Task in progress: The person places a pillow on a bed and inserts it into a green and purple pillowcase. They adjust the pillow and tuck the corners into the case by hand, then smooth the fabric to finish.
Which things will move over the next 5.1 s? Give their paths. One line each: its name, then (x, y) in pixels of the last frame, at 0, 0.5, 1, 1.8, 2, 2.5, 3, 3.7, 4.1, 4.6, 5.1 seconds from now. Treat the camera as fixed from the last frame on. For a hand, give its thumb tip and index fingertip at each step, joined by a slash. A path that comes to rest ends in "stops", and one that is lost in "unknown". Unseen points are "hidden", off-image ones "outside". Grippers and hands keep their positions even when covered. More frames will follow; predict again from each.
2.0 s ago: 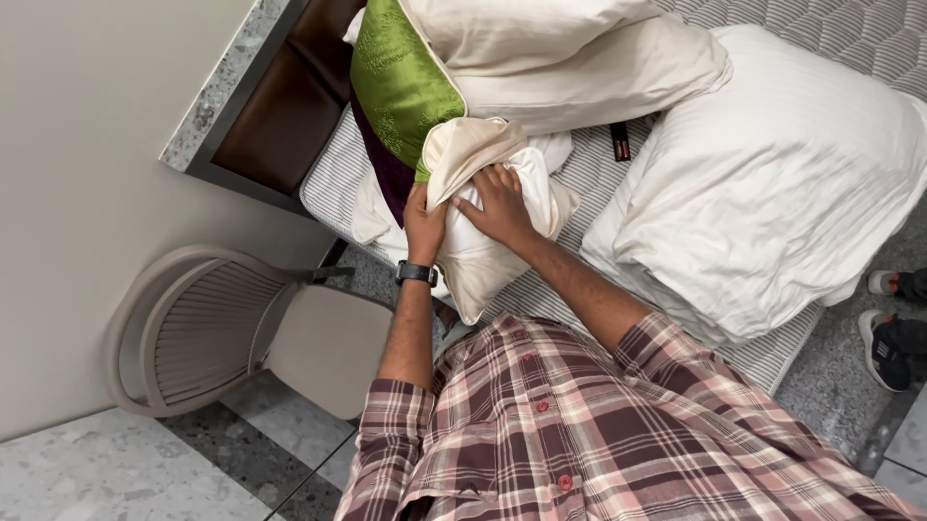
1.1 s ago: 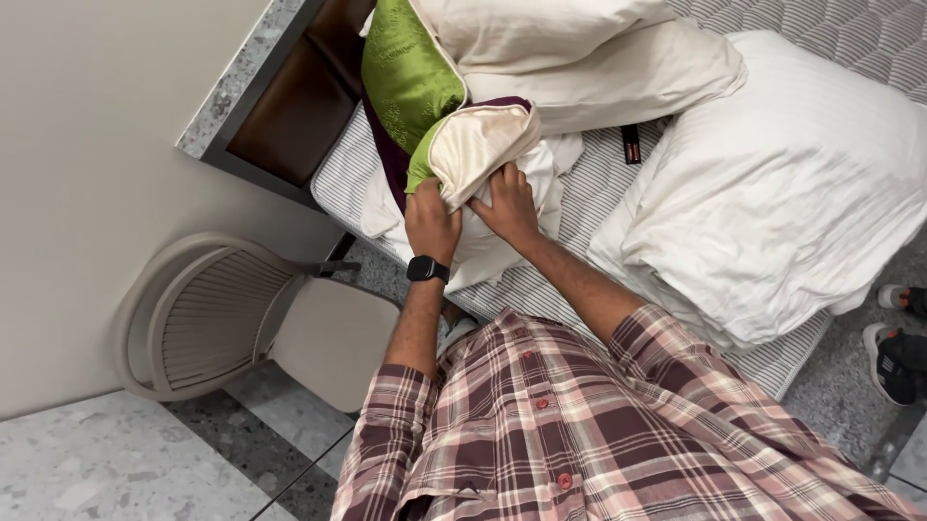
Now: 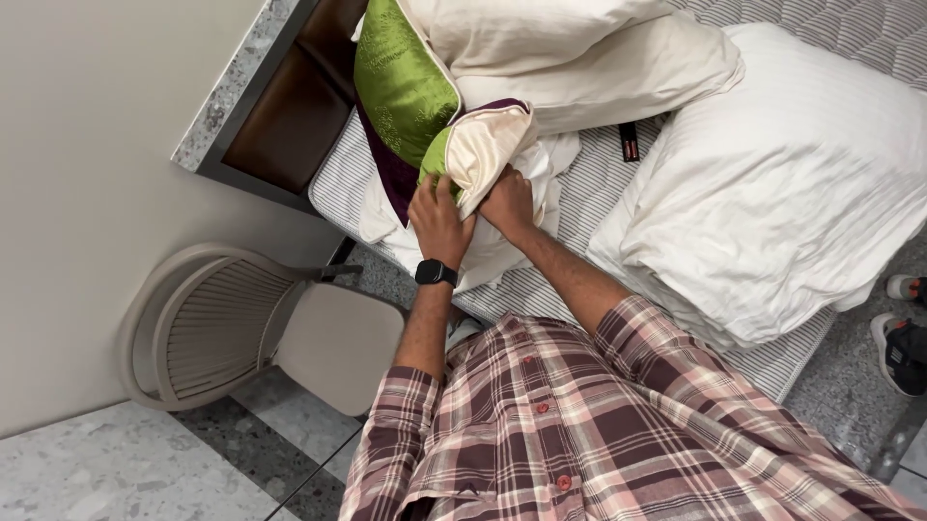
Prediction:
left hand: (468, 208)/(449, 178) (453, 176)/(458, 161) (470, 185)/(452, 158) (473, 154)/(471, 145) (504, 173)/(474, 145) (501, 205)/(471, 144) (478, 173)/(473, 155) (485, 213)/(460, 165) (479, 215)/(463, 176) (454, 199)/(462, 177) (452, 218)/(456, 197)
right hand: (466, 186)/(483, 171) (494, 190)/(497, 169) (494, 194)/(500, 170) (489, 205)/(496, 186) (490, 208)/(500, 198) (490, 215)/(502, 198) (484, 208)/(497, 184) (488, 208)/(501, 189) (491, 203)/(503, 185) (494, 201)/(501, 179) (465, 208)/(498, 182)

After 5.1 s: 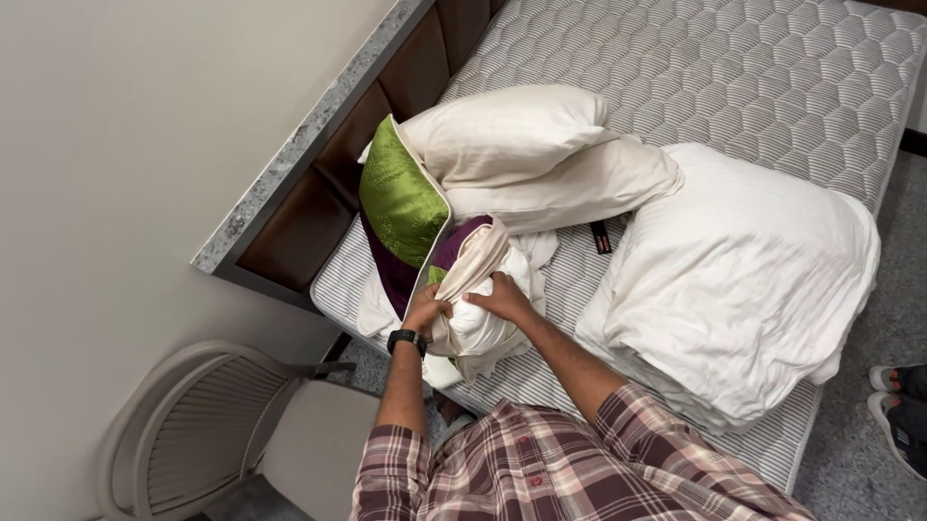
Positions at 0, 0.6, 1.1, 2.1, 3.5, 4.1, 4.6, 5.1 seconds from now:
left hand: (450, 308)/(454, 289) (470, 301)/(453, 287) (461, 299)/(457, 292) (470, 273)/(470, 250) (474, 266)/(473, 234) (469, 262)/(465, 242) (457, 275)/(459, 264) (464, 276)/(460, 275)
right hand: (463, 299)/(492, 276) (474, 300)/(494, 281) (482, 304)/(490, 287) (478, 302)/(498, 274) (480, 310)/(490, 277) (480, 311)/(488, 280) (481, 317)/(486, 287) (477, 319)/(491, 286)

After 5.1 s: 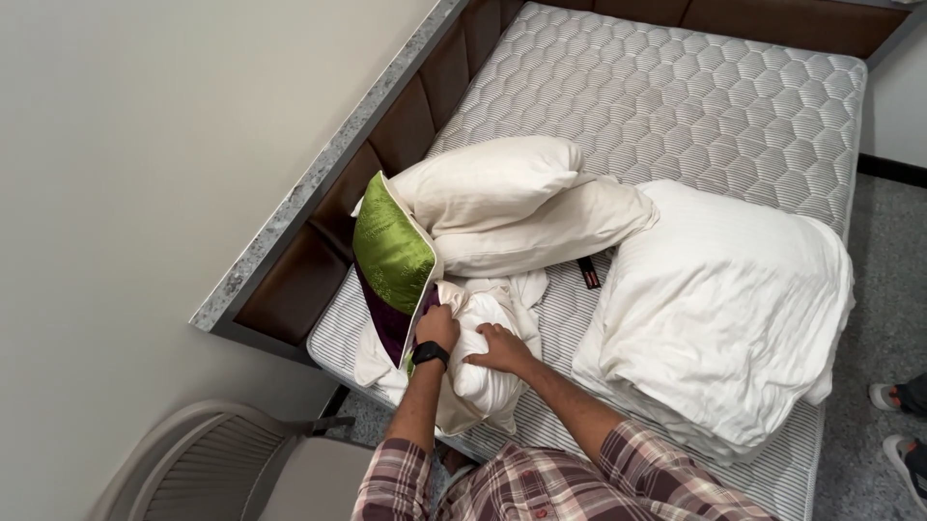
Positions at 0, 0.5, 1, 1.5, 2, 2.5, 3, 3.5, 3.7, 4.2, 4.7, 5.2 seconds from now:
green and purple pillowcase with cream lining: (442, 304) (460, 260) (460, 259) (459, 254) (462, 255) (460, 257) (464, 255) (459, 268) (452, 272) (469, 266) (470, 282) (464, 275)
small white pillow insert: (485, 344) (505, 286) (500, 292) (499, 287) (497, 295) (493, 296) (498, 297) (491, 311) (483, 315) (498, 304) (508, 303) (498, 300)
left hand: (452, 320)/(447, 318) (475, 293)/(466, 280) (476, 299)/(468, 287) (471, 286)/(467, 254) (459, 285)/(452, 252) (464, 286)/(448, 268) (464, 281)/(459, 275) (454, 290)/(448, 283) (443, 291)/(438, 277) (470, 301)/(447, 274) (463, 354)/(438, 339) (471, 327)/(440, 313)
right hand: (465, 363)/(479, 328) (482, 318)/(497, 274) (486, 303)/(492, 277) (489, 302)/(493, 293) (495, 308)/(494, 297) (481, 306)/(496, 268) (475, 307)/(483, 266) (482, 302)/(486, 294) (480, 309)/(485, 303) (502, 287)/(506, 285) (515, 280)/(525, 284) (495, 292)/(504, 292)

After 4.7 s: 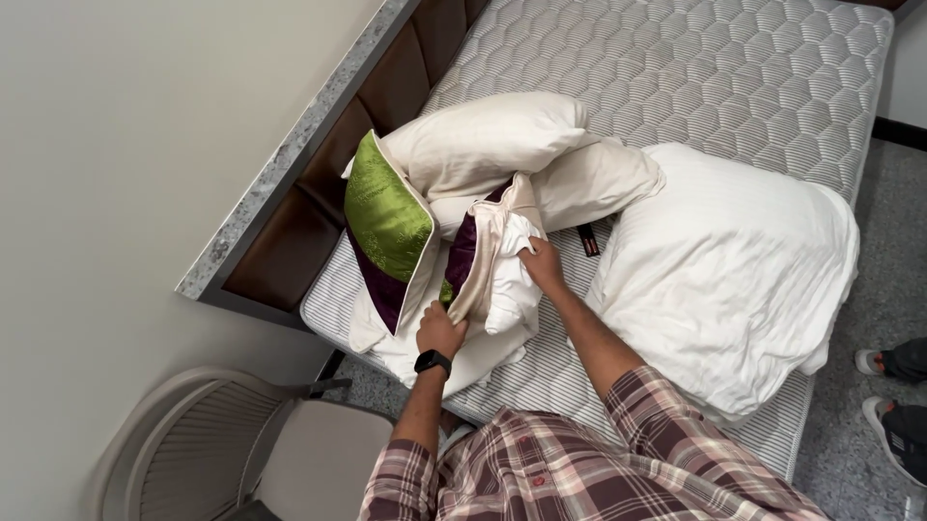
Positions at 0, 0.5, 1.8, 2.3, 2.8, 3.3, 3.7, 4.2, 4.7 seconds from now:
green and purple pillowcase with cream lining: (474, 252) (467, 245) (463, 230) (462, 229) (475, 229) (462, 219) (464, 223) (459, 237) (455, 238)
small white pillow insert: (513, 274) (502, 271) (504, 249) (502, 247) (509, 256) (498, 259) (498, 270) (486, 293) (482, 292)
left hand: (466, 325)/(440, 310) (474, 298)/(442, 283) (469, 278)/(446, 265) (468, 279)/(451, 272) (473, 280)/(471, 265) (474, 249)/(458, 215) (466, 250)/(462, 242) (451, 246)/(441, 247) (433, 241)/(428, 246)
right hand: (520, 250)/(530, 255) (499, 263)/(508, 263) (470, 279)/(509, 234) (477, 279)/(504, 235) (504, 273)/(520, 238) (484, 287)/(500, 259) (481, 268)/(491, 234) (479, 277)/(477, 266) (490, 288)/(491, 276)

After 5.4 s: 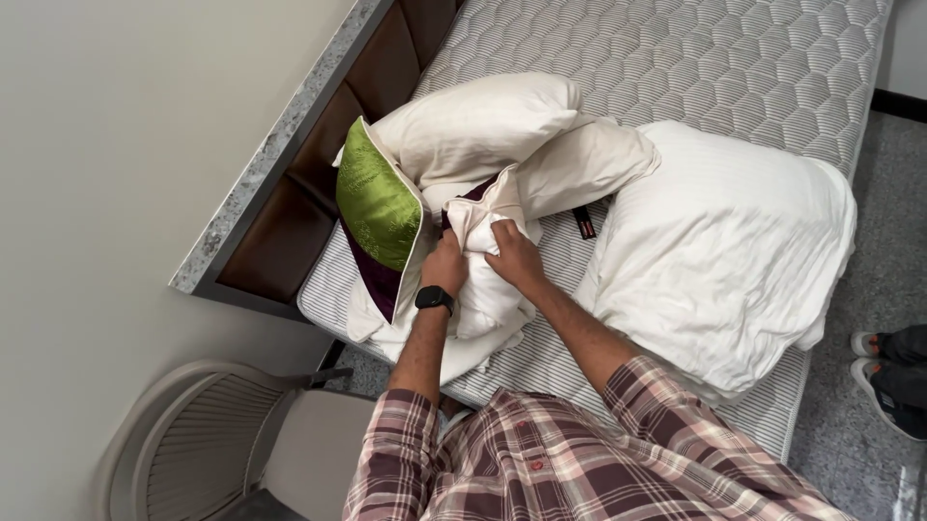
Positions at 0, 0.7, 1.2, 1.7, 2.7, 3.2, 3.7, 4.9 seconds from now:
green and purple pillowcase with cream lining: (463, 219) (477, 240) (466, 209) (439, 211) (444, 213) (435, 219) (436, 233) (441, 210)
small white pillow insert: (491, 276) (518, 266) (506, 243) (484, 252) (494, 252) (481, 254) (500, 246) (507, 221)
left hand: (461, 254)/(452, 239) (486, 312)/(460, 277) (432, 267)/(432, 255) (423, 225)/(409, 214) (446, 242)/(436, 232) (411, 239)/(405, 238) (453, 286)/(420, 261) (449, 243)/(445, 238)
right hand: (487, 255)/(494, 226) (529, 222)/(542, 204) (539, 199)/(549, 186) (451, 265)/(453, 222) (475, 233)/(482, 217) (464, 245)/(470, 230) (494, 208)/(506, 213) (480, 239)/(483, 217)

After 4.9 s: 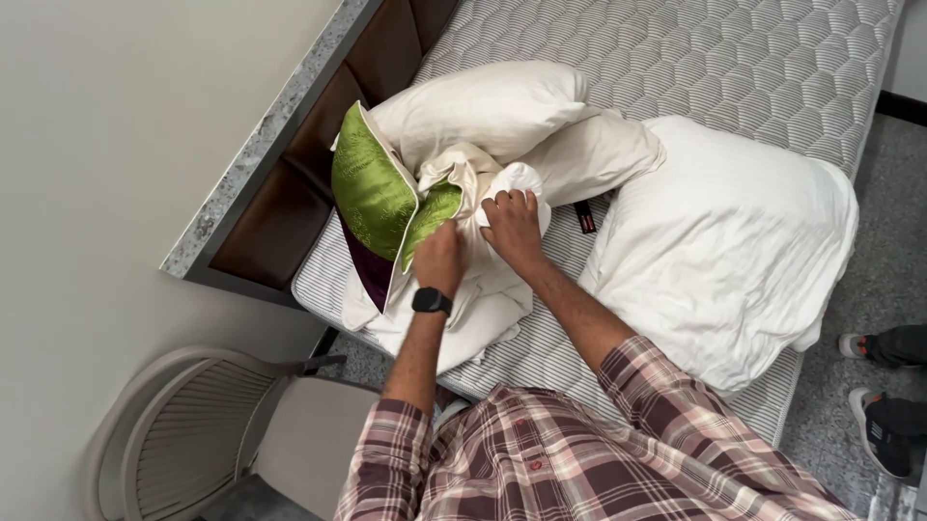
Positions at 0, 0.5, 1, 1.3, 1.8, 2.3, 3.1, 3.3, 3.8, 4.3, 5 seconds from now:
green and purple pillowcase with cream lining: (446, 198) (457, 201) (466, 202) (462, 204) (460, 217) (448, 222) (450, 226) (449, 225) (448, 211) (446, 215) (445, 224)
small white pillow insert: (513, 211) (517, 231) (512, 243) (509, 247) (508, 250) (506, 247) (504, 250) (501, 246) (506, 233) (505, 237) (501, 242)
left hand: (453, 232)/(450, 227) (481, 237)/(457, 229) (455, 248)/(427, 219) (447, 247)/(435, 225) (441, 261)/(444, 254) (443, 273)/(416, 257) (435, 272)/(434, 269) (437, 274)/(438, 274) (449, 260)/(439, 262) (445, 265)/(414, 251) (439, 277)/(440, 278)
right hand: (484, 230)/(488, 207) (491, 246)/(497, 225) (485, 263)/(492, 226) (481, 267)/(488, 230) (470, 276)/(484, 238) (477, 262)/(477, 244) (478, 267)/(476, 252) (480, 268)/(474, 251) (464, 269)/(481, 224) (463, 264)/(480, 231) (455, 278)/(469, 246)

